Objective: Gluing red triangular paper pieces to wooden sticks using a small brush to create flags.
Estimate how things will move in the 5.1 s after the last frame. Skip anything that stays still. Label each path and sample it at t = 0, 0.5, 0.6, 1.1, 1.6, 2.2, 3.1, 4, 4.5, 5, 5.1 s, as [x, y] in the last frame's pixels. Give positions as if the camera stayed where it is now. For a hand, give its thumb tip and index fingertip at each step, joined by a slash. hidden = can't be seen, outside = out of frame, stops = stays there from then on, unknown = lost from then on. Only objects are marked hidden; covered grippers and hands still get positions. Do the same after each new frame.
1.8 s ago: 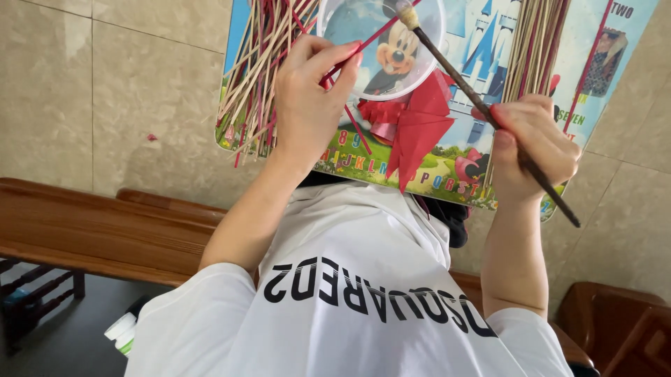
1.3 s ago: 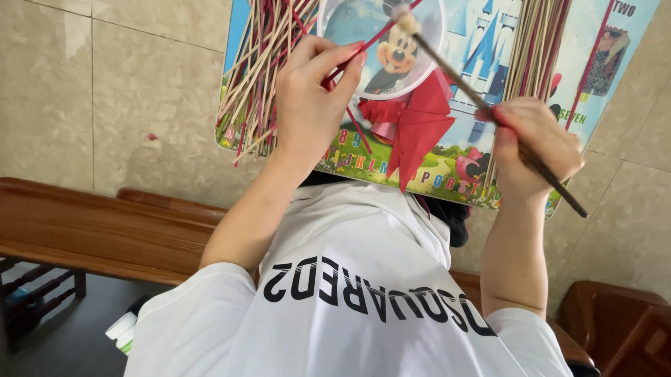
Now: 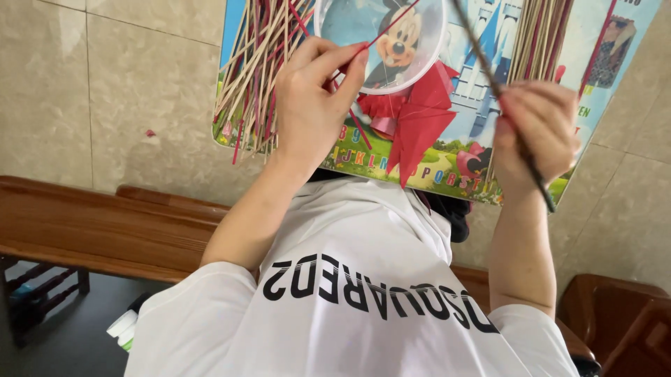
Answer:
small brush with long dark handle: [498, 94] [496, 89] [521, 76] [484, 107] [525, 84] [536, 87] [589, 62] [462, 21] outside stops
thin red-dyed wooden stick: [368, 45] [368, 48] [369, 46] [369, 48] [370, 47] [372, 48] [369, 51] [366, 42] [543, 101] [613, 151] [609, 150]
left hand: [364, 57]/[361, 43] [361, 59]/[360, 47] [362, 61]/[360, 48] [361, 61]/[359, 47] [361, 62]/[360, 48] [362, 62]/[362, 47] [358, 63]/[358, 52] [356, 53]/[357, 34] [492, 131]/[493, 113] [419, 141]/[429, 110] [419, 138]/[430, 113]
right hand: [499, 105]/[502, 96] [491, 103]/[498, 92] [506, 103]/[513, 88] [485, 120]/[490, 112] [518, 102]/[526, 91] [569, 115]/[547, 91] [622, 96]/[596, 68] [472, 22]/[474, 13] [523, 108]/[511, 98] [621, 150]/[593, 145] [614, 150]/[587, 145]

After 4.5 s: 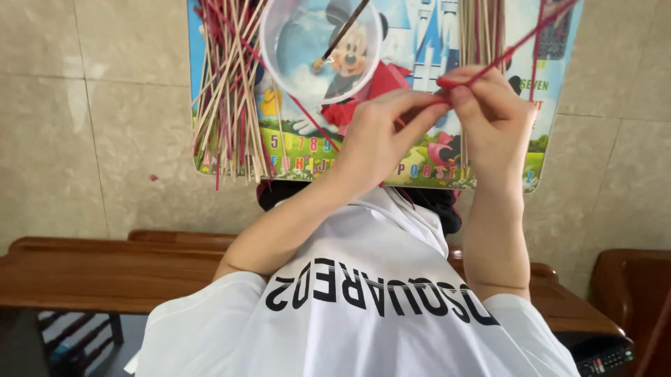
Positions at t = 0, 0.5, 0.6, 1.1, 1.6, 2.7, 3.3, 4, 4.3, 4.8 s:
thin red-dyed wooden stick: [477, 78] [569, 112] [564, 111] [497, 112] [449, 103] [497, 103] [493, 112] [472, 107] stops
red triangular paper piece: [388, 86] [386, 113] [388, 112] [394, 119] [418, 124] [463, 104] [506, 12] [517, 28] [513, 28] [503, 28]
left hand: [436, 115]/[436, 98] [391, 138]/[393, 107] [391, 135]/[395, 110] [407, 128]/[390, 106] [410, 116]/[401, 115] [429, 112]/[428, 83] [479, 7]/outside [481, 28]/outside [475, 25]/outside [475, 20]/outside
right hand: [461, 88]/[450, 81] [574, 109]/[549, 110] [568, 111]/[543, 111] [497, 107]/[481, 107] [453, 96]/[445, 93] [466, 105]/[465, 102] [492, 125]/[490, 116] [473, 118]/[471, 115] stops

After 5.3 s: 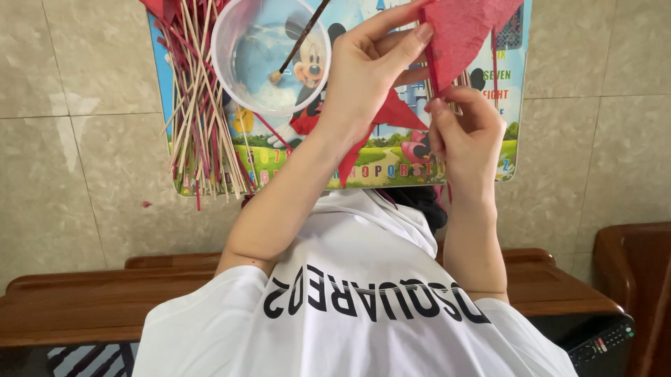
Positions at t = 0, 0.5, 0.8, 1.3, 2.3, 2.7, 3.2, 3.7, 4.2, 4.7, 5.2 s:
thin red-dyed wooden stick: [436, 99] [446, 110] [430, 118] [423, 125] [422, 106] [414, 102] [418, 98] [420, 97] [417, 108] [406, 110] [383, 103]
red triangular paper piece: [463, 28] [474, 38] [459, 44] [467, 54] [457, 58] [411, 37] [415, 37] [422, 37] [429, 39] [432, 62] [401, 62]
left hand: [420, 34]/[427, 4] [428, 48]/[440, 16] [412, 61]/[426, 31] [399, 64]/[411, 37] [402, 65]/[406, 52] [372, 37]/[377, 31] [373, 40]/[383, 29] [391, 62]/[388, 31] [399, 70]/[394, 40] [393, 72]/[394, 58] [366, 77]/[366, 67]
right hand: [436, 104]/[440, 97] [450, 114]/[452, 101] [436, 124]/[435, 115] [426, 131]/[420, 122] [419, 102]/[425, 98] [407, 101]/[426, 86] [412, 95]/[415, 89] [419, 100]/[419, 91] [418, 108]/[427, 92] [408, 105]/[412, 88] [380, 100]/[376, 90]

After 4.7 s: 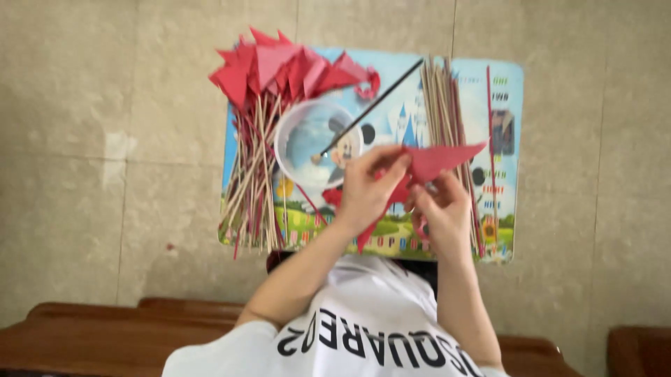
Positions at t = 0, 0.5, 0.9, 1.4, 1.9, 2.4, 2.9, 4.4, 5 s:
thin red-dyed wooden stick: [415, 194] [394, 186] [401, 177] [399, 180] [397, 180] [383, 187] [371, 191] [165, 141] [239, 157]
red triangular paper piece: [435, 160] [412, 159] [423, 161] [412, 154] [398, 144] [376, 147] [357, 147] hidden [282, 75]
left hand: [405, 165]/[406, 155] [384, 167]/[385, 160] [390, 162]/[391, 155] [382, 162]/[384, 157] [375, 163]/[373, 150] [359, 163]/[358, 152] [332, 155]/[336, 151] [176, 65]/[171, 48] [266, 80]/[263, 75]
right hand: [417, 190]/[420, 178] [394, 184]/[391, 177] [399, 172]/[397, 161] [396, 179]/[395, 173] [392, 186]/[391, 182] [382, 188]/[381, 183] [368, 190]/[367, 189] [383, 198]/[374, 198] [391, 195]/[380, 196]

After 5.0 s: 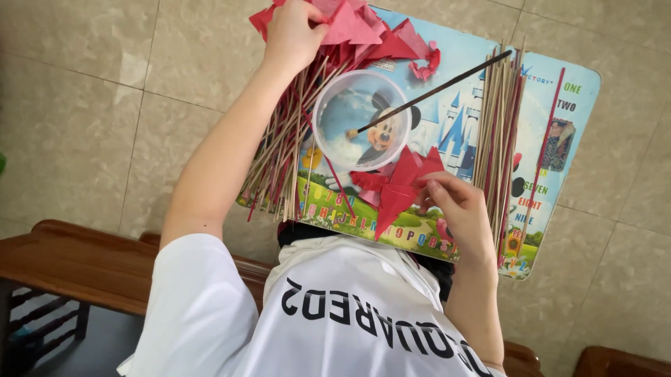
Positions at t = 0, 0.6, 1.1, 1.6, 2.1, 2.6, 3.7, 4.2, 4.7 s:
thin red-dyed wooden stick: [275, 105] [264, 125] stops
red triangular paper piece: [344, 23] [388, 36] stops
red triangular paper piece: [396, 195] [396, 195] [405, 171] [402, 173] [408, 176] [407, 183] [413, 182] [429, 183] [435, 185]
red triangular paper piece: [431, 168] [431, 168] [445, 177] [458, 176] [479, 175] [522, 197] stops
left hand: [325, 25]/[323, 18] [420, 180]/[434, 146] [409, 205]/[416, 194] [414, 210]/[424, 196] [429, 201]/[438, 170] [414, 194]/[419, 176] [403, 176]/[410, 162] [420, 196]/[433, 168] [429, 197]/[437, 176]
right hand: [432, 184]/[419, 182] [465, 186]/[475, 182] [433, 199]/[446, 183] [440, 196]/[445, 188] [444, 208]/[443, 195] [522, 199]/[538, 179] [496, 163]/[503, 159] [521, 160]/[523, 161] [523, 161]/[529, 160]

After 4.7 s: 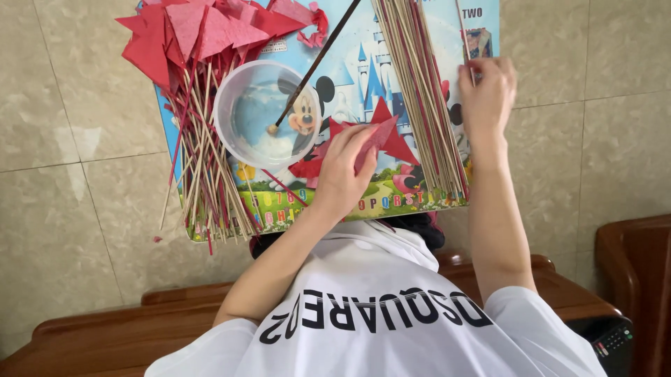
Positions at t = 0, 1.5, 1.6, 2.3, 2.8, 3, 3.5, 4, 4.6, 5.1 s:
small brush with long dark handle: [318, 59] [318, 59] [318, 59] [318, 59] [285, 150] [324, 139] [302, 136] [315, 146] [337, 113] [338, 110]
red triangular paper piece: [377, 137] [360, 148] stops
thin red and tan wooden stick: hidden [437, 90] [437, 91] [408, 108] [244, 116] [248, 119] [255, 126] [254, 130] [257, 130] [258, 133]
left hand: [374, 152]/[374, 128] [426, 113]/[427, 97] [428, 111]/[430, 95] [394, 127]/[400, 119] [246, 126]/[244, 118] [249, 128]/[248, 122] [255, 138]/[258, 131] [254, 141]/[258, 133] [258, 143]/[261, 136] [259, 146]/[262, 139]
right hand: [465, 69]/[472, 65] [442, 79]/[445, 70] [444, 79]/[444, 57] [450, 65]/[447, 44] [353, 114]/[340, 109] [409, 124]/[393, 121] [390, 134]/[386, 123] [400, 132]/[402, 128] [424, 103]/[419, 101] [429, 99]/[425, 96]

